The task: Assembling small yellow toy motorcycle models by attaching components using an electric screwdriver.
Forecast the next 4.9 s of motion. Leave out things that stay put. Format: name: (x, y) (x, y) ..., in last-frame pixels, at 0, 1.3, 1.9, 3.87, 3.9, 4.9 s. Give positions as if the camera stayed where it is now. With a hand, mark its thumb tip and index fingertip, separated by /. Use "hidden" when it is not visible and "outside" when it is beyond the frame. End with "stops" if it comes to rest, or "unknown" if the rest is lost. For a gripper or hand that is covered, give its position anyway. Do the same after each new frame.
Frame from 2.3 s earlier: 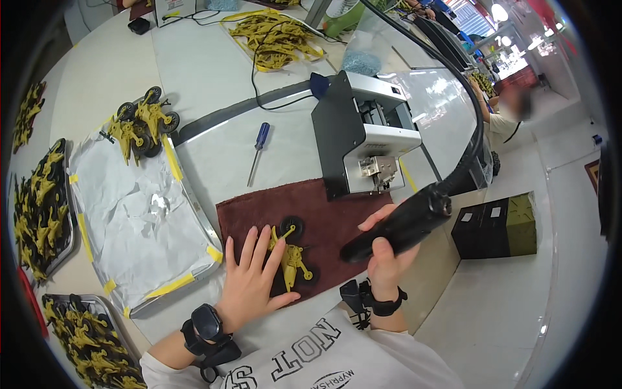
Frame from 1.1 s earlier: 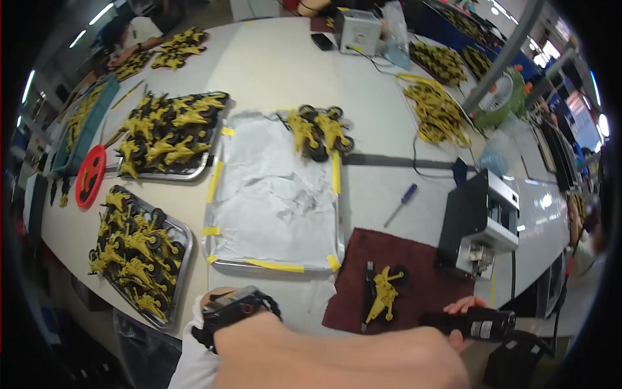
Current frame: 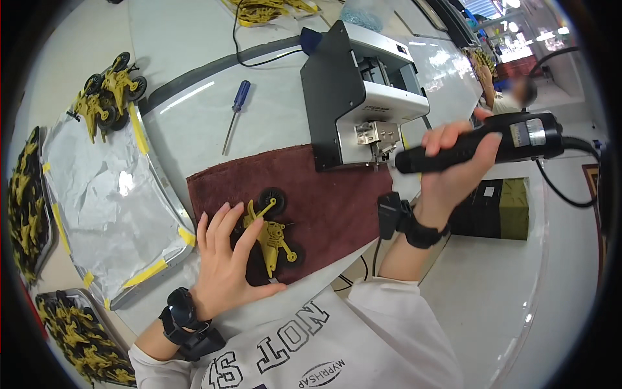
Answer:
black electric screwdriver: (481, 143) (359, 183) (417, 217) (502, 168) (496, 159) (369, 248)
left hand: (280, 280)/(260, 221) (284, 277)/(275, 220) (284, 274)/(275, 217) (281, 278)/(290, 230) (280, 278)/(289, 232) (282, 279)/(282, 246)
right hand: (503, 149)/(477, 112) (333, 213)/(356, 116) (475, 242)/(454, 137) (552, 199)/(528, 129) (543, 180)/(516, 119) (385, 309)/(363, 188)

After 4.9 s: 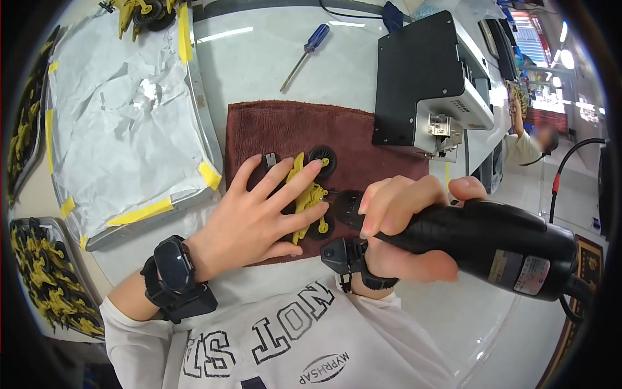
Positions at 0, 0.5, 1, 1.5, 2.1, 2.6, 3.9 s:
black electric screwdriver: (457, 238) (464, 263) (523, 196) (410, 325) (410, 316) (530, 179) (530, 160)
left hand: (301, 250)/(312, 213) (292, 247)/(315, 207) (292, 246)/(319, 206) stops
right hand: (453, 305)/(464, 174) (442, 311)/(478, 216) (546, 210)/(535, 159) (373, 379)/(428, 302) (350, 352)/(396, 274) (551, 170)/(540, 140) (566, 189)/(539, 127)

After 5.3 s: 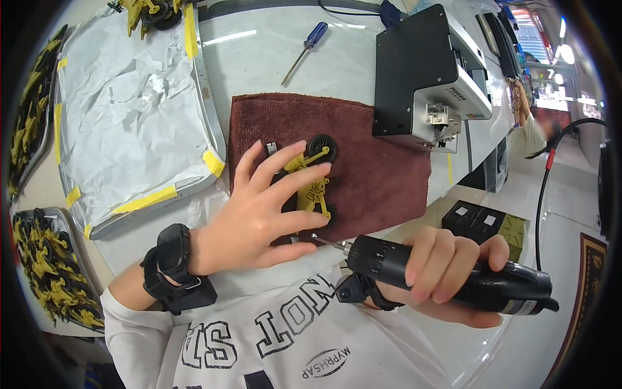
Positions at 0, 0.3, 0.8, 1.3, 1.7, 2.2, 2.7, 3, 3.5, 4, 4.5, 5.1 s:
black electric screwdriver: (447, 275) (447, 276) (450, 279) (453, 277) (449, 274) (444, 268) (430, 265) (453, 229) (456, 191) (452, 187) (484, 192) (495, 253)
yellow toy motorcycle: (311, 185) (310, 185) (309, 185) (310, 185) (310, 186) (311, 187) (307, 182) (317, 180) hidden (29, 258) (29, 258) hidden
left hand: (307, 248)/(321, 221) (306, 249)/(313, 241) (298, 244)/(303, 244) (309, 251)/(315, 229) (297, 238)/(322, 185) (298, 239)/(323, 187) (300, 236)/(319, 181) (312, 225)/(326, 187) unknown
right hand: (494, 329)/(502, 254) (502, 321)/(510, 255) (502, 326)/(511, 260) (499, 329)/(507, 251) (462, 338)/(496, 229) (442, 332)/(469, 221) (419, 325)/(432, 232) (535, 280)/(529, 220) (535, 220)/(509, 193) (532, 212)/(513, 182) (523, 211)/(505, 157) (515, 266)/(513, 221)

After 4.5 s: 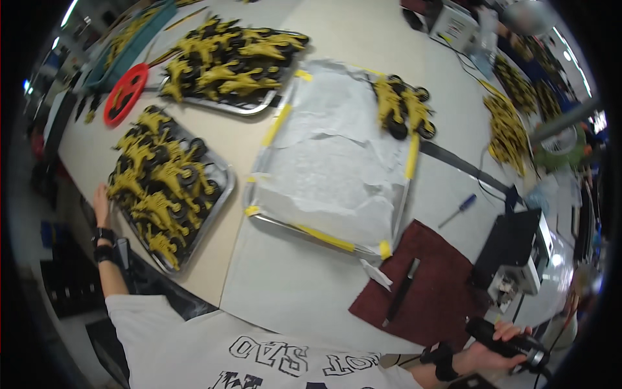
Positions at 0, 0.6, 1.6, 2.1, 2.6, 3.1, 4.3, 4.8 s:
black electric screwdriver: (505, 342) (490, 388) (482, 366) (481, 363) (491, 334) (498, 341) (491, 385) (496, 370)
yellow toy motorcycle: (390, 104) (383, 109) (350, 110) (363, 162) (390, 288) (413, 278) (415, 280) (420, 285)
left hand: (103, 182)/(104, 185) (369, 119)/(386, 79) (342, 117)/(360, 79) (344, 143)/(356, 134) (386, 266)/(385, 260) (412, 259)/(412, 253) (407, 269)/(408, 264) (395, 306)/(440, 273)
right hand: (522, 359)/(529, 324) outside/(513, 371) (492, 384)/(503, 349) (492, 382)/(501, 346) (500, 355)/(494, 313) (504, 362)/(507, 316) outside/(517, 369) outside/(520, 353)

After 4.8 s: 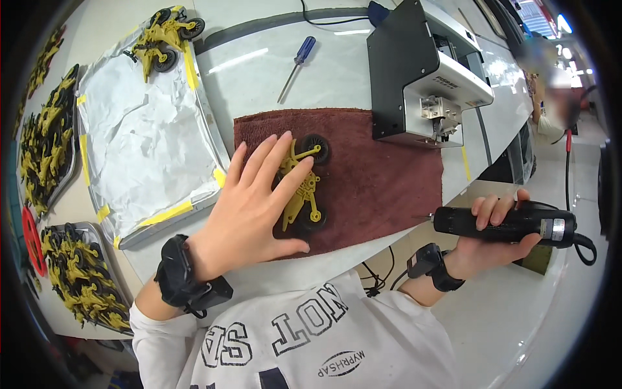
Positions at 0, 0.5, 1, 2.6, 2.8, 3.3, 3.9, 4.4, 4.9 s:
black electric screwdriver: (503, 224) (503, 213) (540, 178) (508, 184) (474, 210) (444, 134) (424, 137) (535, 162) (470, 228)
yellow toy motorcycle: (300, 185) (315, 192) (314, 196) (314, 192) (316, 191) (317, 194) (320, 195) (315, 195) (313, 192)
left hand: (297, 226)/(309, 155) (309, 246)/(317, 176) (303, 241)/(310, 173) (309, 243)/(322, 200) (307, 242)/(324, 200) (311, 243)/(326, 202) (311, 245)/(327, 203) (308, 242)/(322, 202) (308, 243)/(322, 201)
right hand: (540, 244)/(522, 186) (542, 236)/(523, 174) (585, 222)/(562, 133) (561, 233)/(522, 132) (525, 302)/(508, 136) (525, 213)/(430, 62) (498, 222)/(409, 82) (591, 233)/(564, 125) (521, 326)/(510, 172)

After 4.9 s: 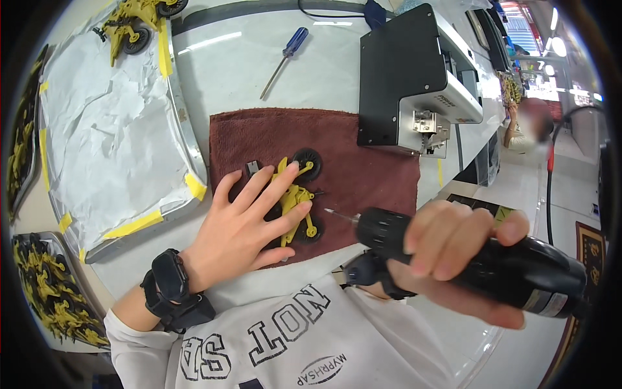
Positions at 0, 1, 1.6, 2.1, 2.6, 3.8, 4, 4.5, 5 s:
black electric screwdriver: (471, 258) (504, 244) (466, 274) (445, 237) (460, 246) (427, 304) (417, 301) (448, 281) (491, 221)
right hand: (507, 336)/(518, 218) (533, 324)/(559, 208) (482, 343)/(510, 233) (437, 323)/(452, 186) (485, 307)/(481, 196) (429, 367)/(448, 277) (413, 364)/(427, 273) (455, 346)/(464, 259) (531, 270)/(514, 189)

